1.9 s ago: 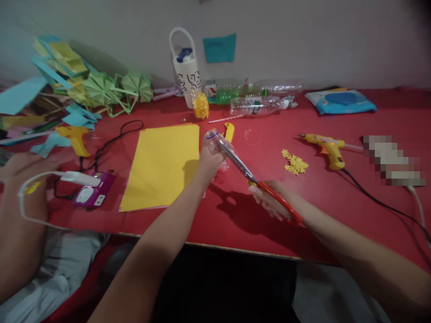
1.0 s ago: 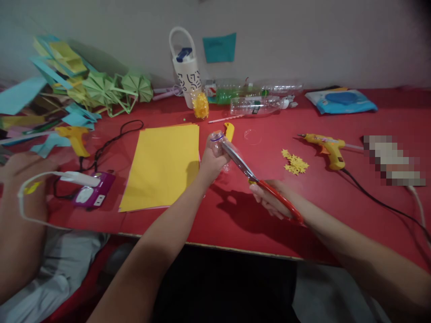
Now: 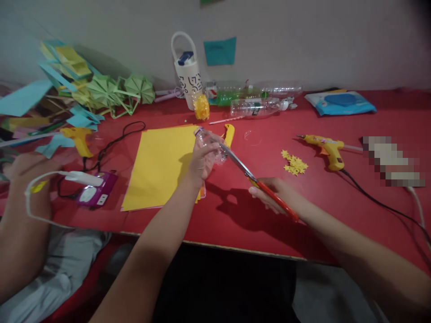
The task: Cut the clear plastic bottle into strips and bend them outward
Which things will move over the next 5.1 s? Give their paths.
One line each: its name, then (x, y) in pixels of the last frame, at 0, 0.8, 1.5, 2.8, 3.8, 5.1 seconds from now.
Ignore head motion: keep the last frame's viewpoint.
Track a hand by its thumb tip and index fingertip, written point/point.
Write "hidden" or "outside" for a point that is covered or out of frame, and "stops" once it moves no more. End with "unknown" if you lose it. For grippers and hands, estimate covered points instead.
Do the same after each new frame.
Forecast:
clear plastic bottle top: (212, 146) (240, 161) (257, 142) (243, 146) (246, 142) (198, 115)
red-handled scissors: (256, 181) (274, 157) (298, 144) (274, 147) (272, 148) (248, 169)
left hand: (220, 144)/(212, 133) (240, 165)/(243, 148) (256, 161)/(256, 172) (243, 160)/(240, 158) (242, 161)/(243, 158) (205, 131)/(201, 131)
right hand: (242, 191)/(260, 198) (254, 171)/(264, 179) (268, 156)/(275, 166) (249, 158)/(255, 164) (248, 160)/(253, 166) (234, 183)/(251, 184)

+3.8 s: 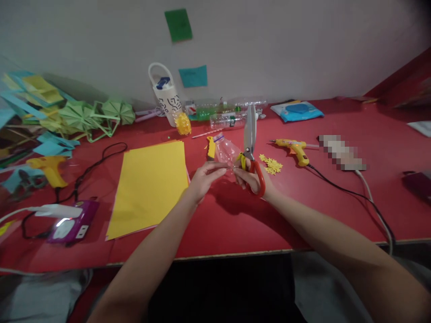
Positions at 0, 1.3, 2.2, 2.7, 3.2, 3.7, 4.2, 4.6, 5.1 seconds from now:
clear plastic bottle top: (228, 153) (181, 134) (188, 136) (187, 135) (187, 135) (187, 136) (195, 141) stops
red-handled scissors: (250, 155) (233, 176) stops
left hand: (226, 169)/(227, 167) (189, 147)/(186, 148) (198, 150)/(195, 151) (197, 150)/(193, 151) (196, 150)/(193, 150) (197, 151)/(194, 151) (201, 154)/(199, 154) (201, 154)/(203, 154) (188, 149)/(194, 153)
right hand: (231, 168)/(237, 173) (222, 190)/(238, 189) (220, 188)/(241, 187) stops

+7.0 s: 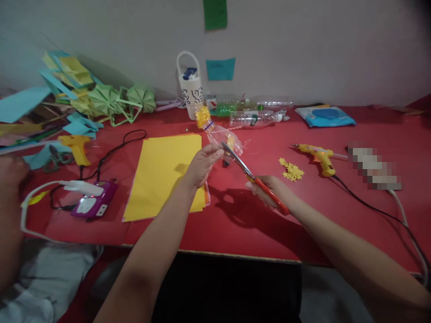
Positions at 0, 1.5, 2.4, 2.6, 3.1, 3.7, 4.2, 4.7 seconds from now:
clear plastic bottle top: (222, 138) (232, 147) (232, 146) (231, 146) (209, 133) stops
left hand: (225, 150)/(224, 152) (234, 159)/(230, 161) (235, 160)/(234, 163) (235, 162)/(235, 164) (211, 142)/(208, 143) (215, 143)/(212, 145) stops

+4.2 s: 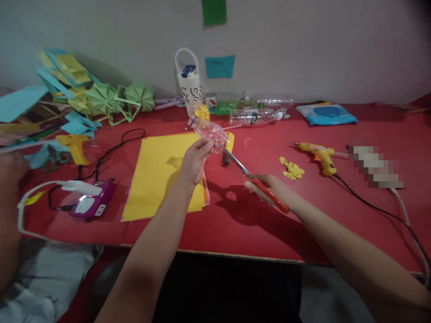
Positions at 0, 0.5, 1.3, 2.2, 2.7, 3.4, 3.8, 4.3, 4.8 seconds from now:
clear plastic bottle top: (210, 134) (210, 133) (216, 135) (221, 138) (220, 137) (226, 142) (230, 145) (230, 145) (232, 148)
left hand: (215, 143)/(212, 144) (216, 143)/(213, 144) (220, 145)/(218, 148) (225, 150)/(222, 154) (223, 148)/(223, 151) (229, 154)/(229, 156) (233, 159)/(233, 162) (232, 158)/(232, 163) (236, 163)/(237, 166)

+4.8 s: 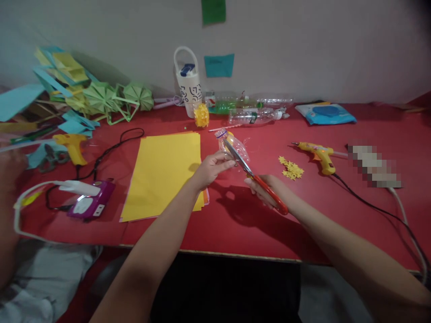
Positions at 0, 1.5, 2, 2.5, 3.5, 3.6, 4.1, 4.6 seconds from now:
clear plastic bottle top: (232, 147) (209, 134) (209, 134) (209, 134) (212, 135) (213, 135) (216, 136) (219, 139)
left hand: (235, 163)/(236, 165) (213, 142)/(213, 144) (215, 144)/(214, 146) (215, 145)/(214, 146) (219, 148)/(217, 149) (218, 147)/(216, 148) (221, 150)/(219, 152) (224, 153)/(223, 155)

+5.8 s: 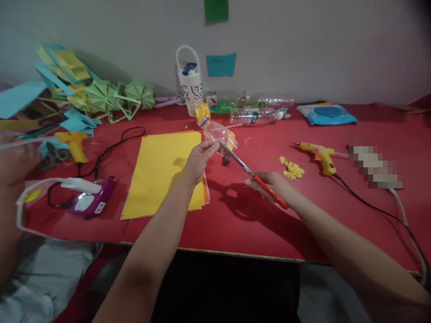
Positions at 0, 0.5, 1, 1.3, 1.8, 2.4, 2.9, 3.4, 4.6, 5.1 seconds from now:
clear plastic bottle top: (218, 135) (223, 138) (224, 139) (226, 142) (230, 144) (231, 145) (232, 146) (231, 145) (208, 133) (210, 134)
left hand: (220, 143)/(220, 150) (225, 148)/(225, 155) (227, 150)/(227, 156) (229, 153)/(229, 159) (231, 156)/(229, 163) (233, 157)/(229, 163) (236, 159)/(233, 165) (234, 157)/(235, 162) (214, 142)/(212, 144) (217, 143)/(215, 146)

